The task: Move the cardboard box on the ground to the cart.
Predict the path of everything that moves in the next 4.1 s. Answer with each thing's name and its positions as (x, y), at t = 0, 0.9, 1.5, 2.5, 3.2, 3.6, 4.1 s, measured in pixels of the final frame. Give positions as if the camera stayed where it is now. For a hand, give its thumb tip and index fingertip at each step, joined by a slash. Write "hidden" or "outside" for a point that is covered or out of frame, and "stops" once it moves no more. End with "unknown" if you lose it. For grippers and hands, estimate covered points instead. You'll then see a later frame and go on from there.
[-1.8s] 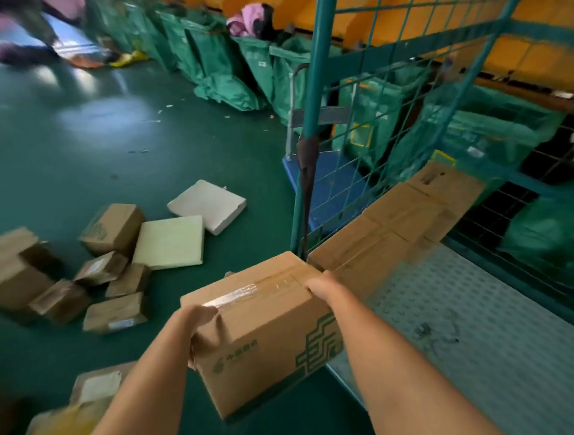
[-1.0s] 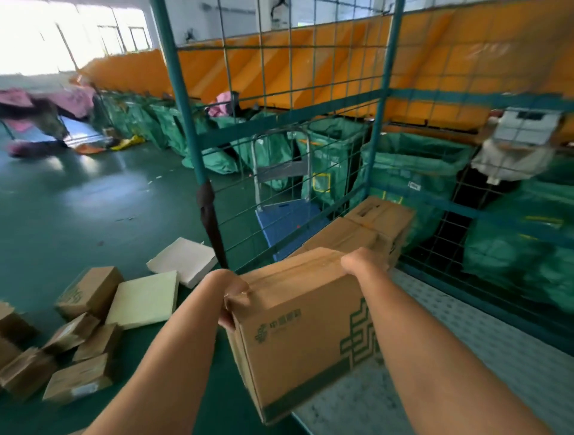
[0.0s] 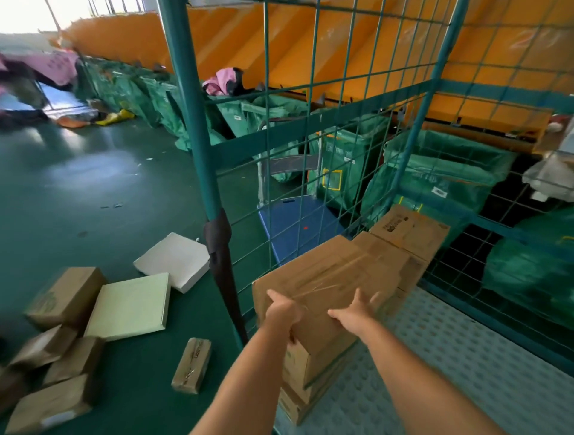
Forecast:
brown cardboard box with green postal print: (323, 303) (377, 272) (403, 247) (394, 215) (382, 218) (389, 227) (410, 246)
left hand: (298, 306)/(265, 292) (345, 264)/(318, 260) (372, 262)/(345, 256) (364, 225)/(342, 214) (353, 234)/(331, 224) (346, 235)/(339, 232) (283, 348)/(285, 350)
right hand: (329, 309)/(363, 287) (390, 275)/(421, 272) (400, 266)/(426, 280) (405, 242)/(414, 247) (395, 251)/(403, 250) (404, 253)/(412, 252) (335, 322)/(336, 325)

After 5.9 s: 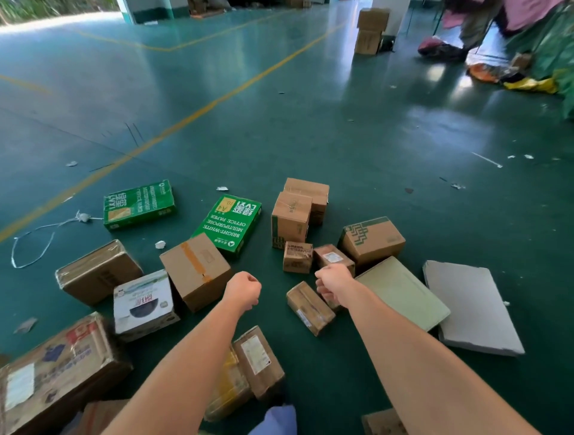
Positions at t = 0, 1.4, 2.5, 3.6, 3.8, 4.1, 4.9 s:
brown SF cardboard box with orange tape: (197, 271) (197, 271) (198, 268) (238, 190) (252, 198) (265, 218) (353, 372)
left hand: (254, 277)/(259, 278) (250, 200)/(254, 201) (189, 283)/(174, 295) (220, 178)/(207, 195) (230, 186)/(216, 204) (237, 200)/(222, 218) (332, 321)/(307, 322)
right hand: (318, 274)/(318, 274) (277, 194)/(276, 197) (216, 267)/(229, 262) (256, 161)/(265, 165) (266, 167)/(277, 171) (284, 182)/(294, 186) (418, 352)/(425, 366)

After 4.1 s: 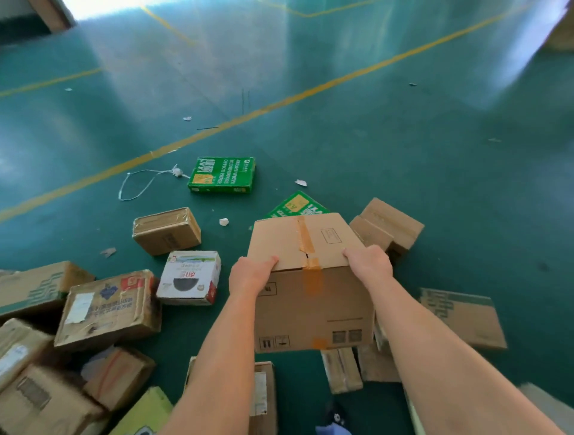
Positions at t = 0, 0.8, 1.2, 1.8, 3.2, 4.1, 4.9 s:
brown SF cardboard box with orange tape: (309, 276) outside outside hidden hidden hidden hidden
left hand: (275, 253)/(253, 264) outside outside outside unknown
right hand: (347, 248)/(361, 255) outside outside unknown

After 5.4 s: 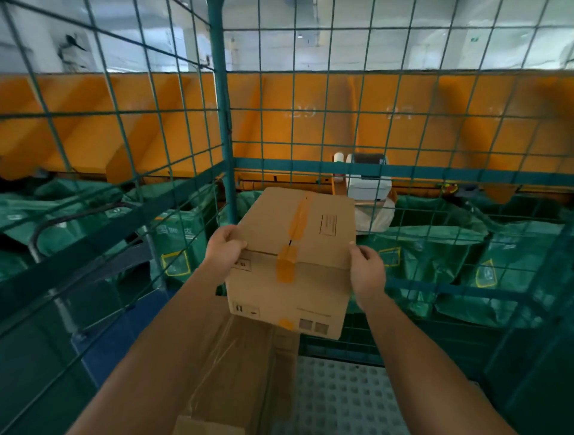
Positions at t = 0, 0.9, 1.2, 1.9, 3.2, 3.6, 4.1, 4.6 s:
brown SF cardboard box with orange tape: (292, 260) (247, 318) (258, 312) (312, 263) (269, 279) (268, 282) (269, 282) (310, 280)
left hand: (242, 239)/(238, 226) (227, 296)/(161, 299) (223, 299)/(179, 292) (277, 256)/(251, 249) (250, 279)/(248, 269) (253, 278)/(246, 270) (256, 282)/(233, 272) (285, 272)/(265, 261)
right hand: (354, 242)/(354, 246) (303, 283)/(324, 282) (317, 265)/(347, 263) (383, 241)/(392, 249) (307, 290)/(307, 296) (306, 290)/(307, 300) (312, 294)/(306, 304) (349, 292)/(350, 304)

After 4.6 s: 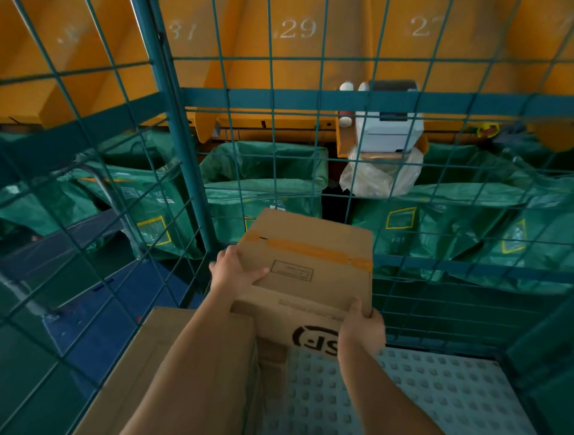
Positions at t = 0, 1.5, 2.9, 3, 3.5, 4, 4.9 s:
brown cardboard box with green postal print: (184, 372) (184, 372) (184, 372) (184, 372) (184, 372) (184, 372) (172, 433)
brown SF cardboard box with orange tape: (303, 278) (242, 374) (250, 234) (256, 234) (247, 247) (237, 270) (228, 289)
left hand: (266, 267)/(238, 250) (196, 340)/(97, 285) (197, 231)/(185, 213) (203, 229)/(191, 212) (201, 233)/(189, 220) (234, 277)/(219, 263) (166, 382)/(169, 355)
right hand: (361, 298)/(361, 311) (354, 329)/(418, 330) (301, 288)/(317, 290) (303, 291)/(319, 291) (295, 288)/(315, 281) (262, 302)/(280, 294) (235, 376)/(241, 395)

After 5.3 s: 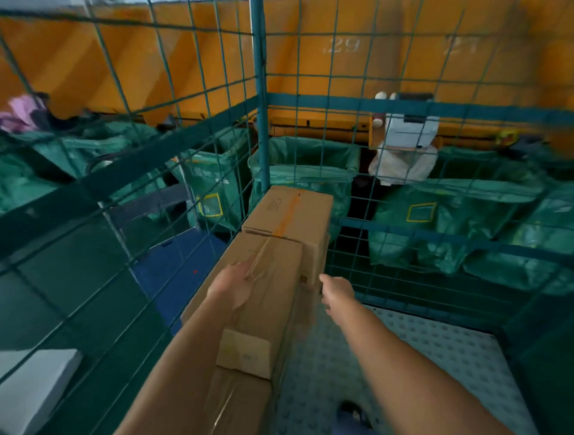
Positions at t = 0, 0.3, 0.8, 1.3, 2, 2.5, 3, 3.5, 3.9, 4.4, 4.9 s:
left hand: (244, 277)/(251, 266) (219, 362)/(227, 356) outside unknown
right hand: (321, 278)/(320, 285) (289, 360)/(287, 365) outside unknown

